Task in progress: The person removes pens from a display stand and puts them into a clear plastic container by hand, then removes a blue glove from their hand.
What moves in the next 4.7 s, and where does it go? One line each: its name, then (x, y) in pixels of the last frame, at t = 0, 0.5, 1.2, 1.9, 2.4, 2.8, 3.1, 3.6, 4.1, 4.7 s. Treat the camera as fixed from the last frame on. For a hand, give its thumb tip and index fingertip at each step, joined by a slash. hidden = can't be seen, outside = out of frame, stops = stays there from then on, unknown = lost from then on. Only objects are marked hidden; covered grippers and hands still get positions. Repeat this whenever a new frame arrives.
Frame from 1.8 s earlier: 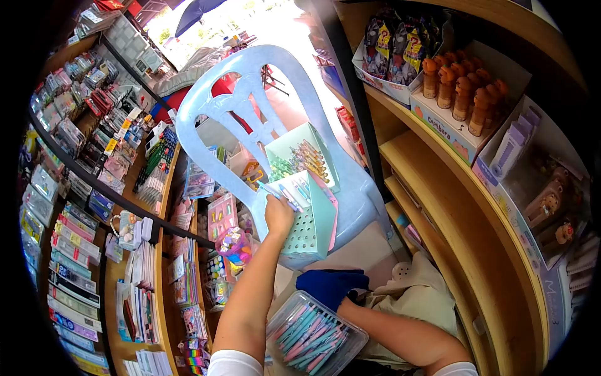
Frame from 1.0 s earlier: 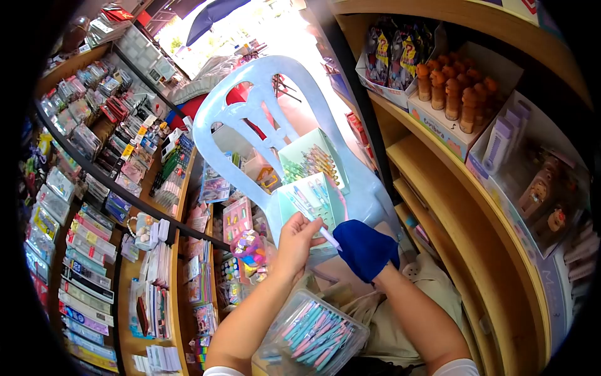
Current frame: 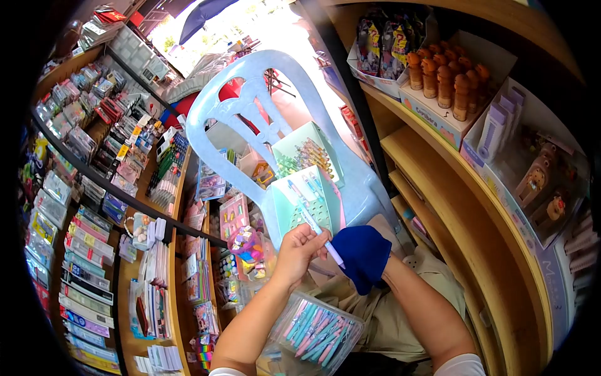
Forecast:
left hand: (325, 234)/(326, 235) (322, 230)/(320, 239) (317, 233)/(321, 239) (318, 233)/(320, 240) (318, 233)/(320, 241) (317, 235)/(323, 239) (317, 233)/(322, 239) (316, 231)/(323, 237) (316, 230)/(318, 235) (312, 231)/(314, 237)
right hand: (337, 255)/(339, 252) (339, 262)/(333, 252) (329, 260)/(331, 255) (331, 266)/(332, 259) (329, 263)/(330, 259) (324, 267)/(327, 261) (327, 262)/(329, 258) (326, 258)/(329, 255) (327, 263)/(326, 257) (332, 261)/(331, 258)

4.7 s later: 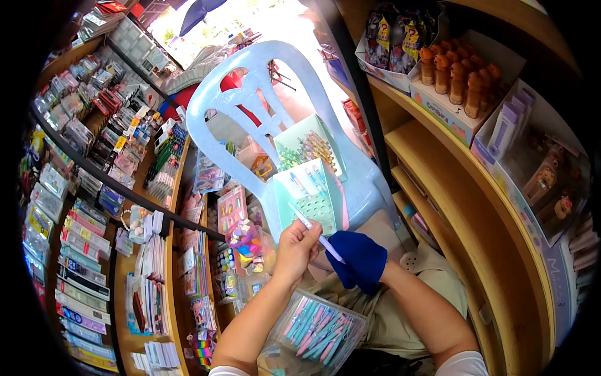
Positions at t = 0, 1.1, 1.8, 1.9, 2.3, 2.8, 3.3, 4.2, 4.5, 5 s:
right hand: (337, 256)/(336, 253) (339, 247)/(340, 244) (340, 243)/(342, 241) (345, 246)/(346, 244) (333, 254)/(336, 255) (347, 272)/(340, 257) (332, 258)/(330, 251) (331, 259)/(331, 257) (326, 260)/(327, 255) (337, 262)/(337, 259)

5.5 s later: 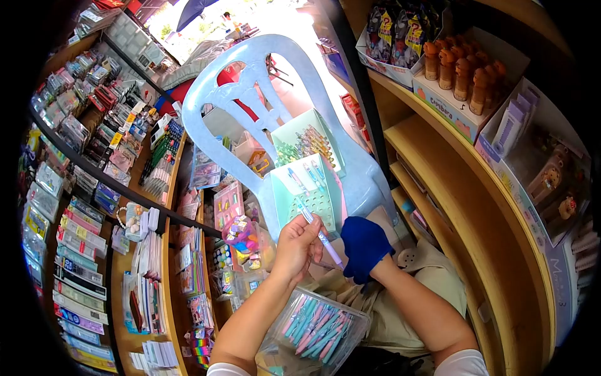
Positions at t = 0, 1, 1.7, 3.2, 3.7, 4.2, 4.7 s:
lavender pen: (320, 235) (318, 229) (314, 226) (308, 228) (311, 225) (310, 225) (317, 231)
right hand: (344, 256)/(349, 240) (333, 248)/(335, 247) (330, 253)/(332, 252) (336, 238)/(333, 234) (341, 244)/(340, 234) (336, 251)/(335, 250) (345, 238)/(348, 232)

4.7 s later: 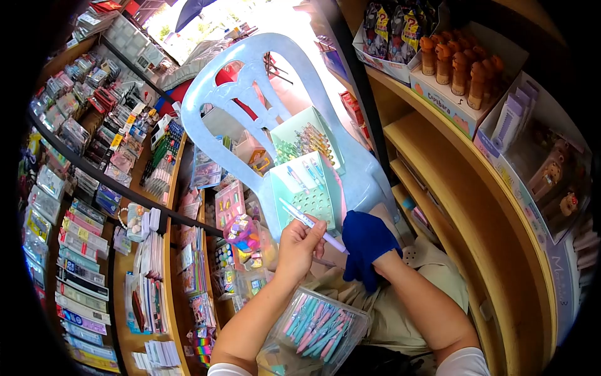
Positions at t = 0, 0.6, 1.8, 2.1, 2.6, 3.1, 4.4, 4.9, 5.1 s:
lavender pen: (316, 228) (323, 227) (321, 226) (336, 236) (320, 232) (322, 230) (320, 238) stops
left hand: (321, 222)/(321, 229) (333, 226)/(333, 230) (331, 225)/(332, 232) (354, 243)/(350, 246) (326, 229)/(329, 232) (331, 232)/(333, 232) (319, 220)/(320, 230) (326, 221)/(328, 230) (320, 219)/(322, 229)
right hand: (345, 235)/(347, 229) (344, 233)/(346, 231) (351, 240)/(352, 239) (342, 237)/(348, 231) (363, 246)/(359, 231) (344, 255)/(340, 248) (343, 257)/(342, 251) (334, 255)/(330, 249) (346, 257)/(343, 251)

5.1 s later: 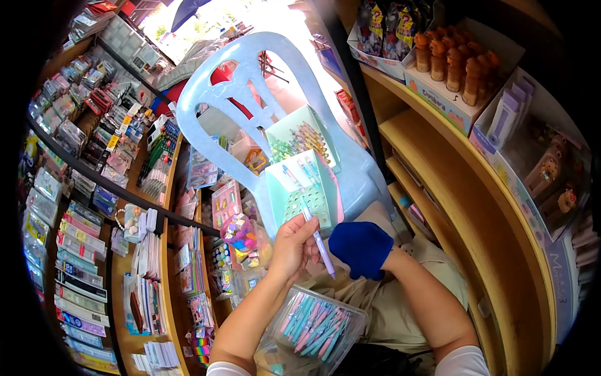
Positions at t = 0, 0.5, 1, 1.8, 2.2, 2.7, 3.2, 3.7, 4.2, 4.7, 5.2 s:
lavender pen: (316, 237) (325, 238) (317, 233) (313, 234) (310, 236) (313, 235) (311, 227) (320, 233) (314, 229) (314, 229) (299, 222)
left hand: (314, 218)/(317, 227) (324, 220)/(327, 229) (319, 217)/(319, 225) (311, 217)/(312, 226) (304, 216)/(308, 225) (303, 216)/(311, 225) (310, 217)/(312, 224) (317, 225)/(322, 231) (313, 223)/(316, 221) (318, 227)/(321, 225) (292, 213)/(297, 211)
right hand: (342, 256)/(338, 250) (328, 255)/(323, 250) (337, 264)/(330, 256) (338, 266)/(332, 261) (340, 274)/(332, 262) (325, 260)/(329, 256) (329, 255)/(329, 250) (328, 235)/(326, 244) (326, 248)/(330, 247) (328, 237)/(324, 247) (334, 236)/(337, 246)

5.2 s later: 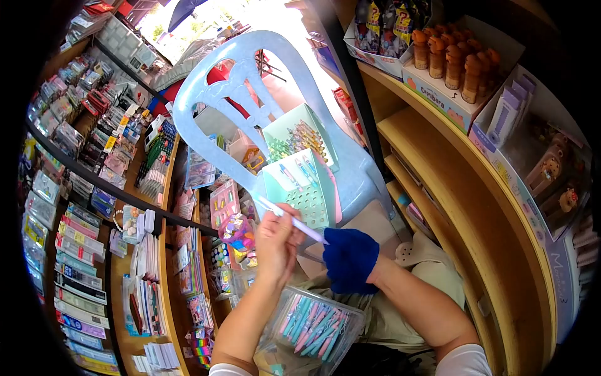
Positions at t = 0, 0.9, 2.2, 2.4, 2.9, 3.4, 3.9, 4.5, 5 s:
lavender pen: (297, 223) (305, 222) (296, 221) (293, 222) (307, 230) (343, 220) (368, 207) (364, 214) (363, 214)
left hand: (289, 214)/(295, 212) (310, 215)/(310, 216) (296, 211)/(298, 213) (291, 210)/(294, 213) (306, 216)/(311, 224) (346, 228)/(346, 248) (346, 256)/(343, 266) (341, 236)/(351, 238) (349, 243)/(356, 249)
right hand: (332, 236)/(335, 246) (321, 251)/(317, 244) (310, 246)/(308, 240) (308, 246)/(305, 245) (326, 218)/(325, 214) (346, 193)/(345, 195) (391, 173)/(381, 179) (376, 181)/(372, 193) (372, 181)/(369, 193)

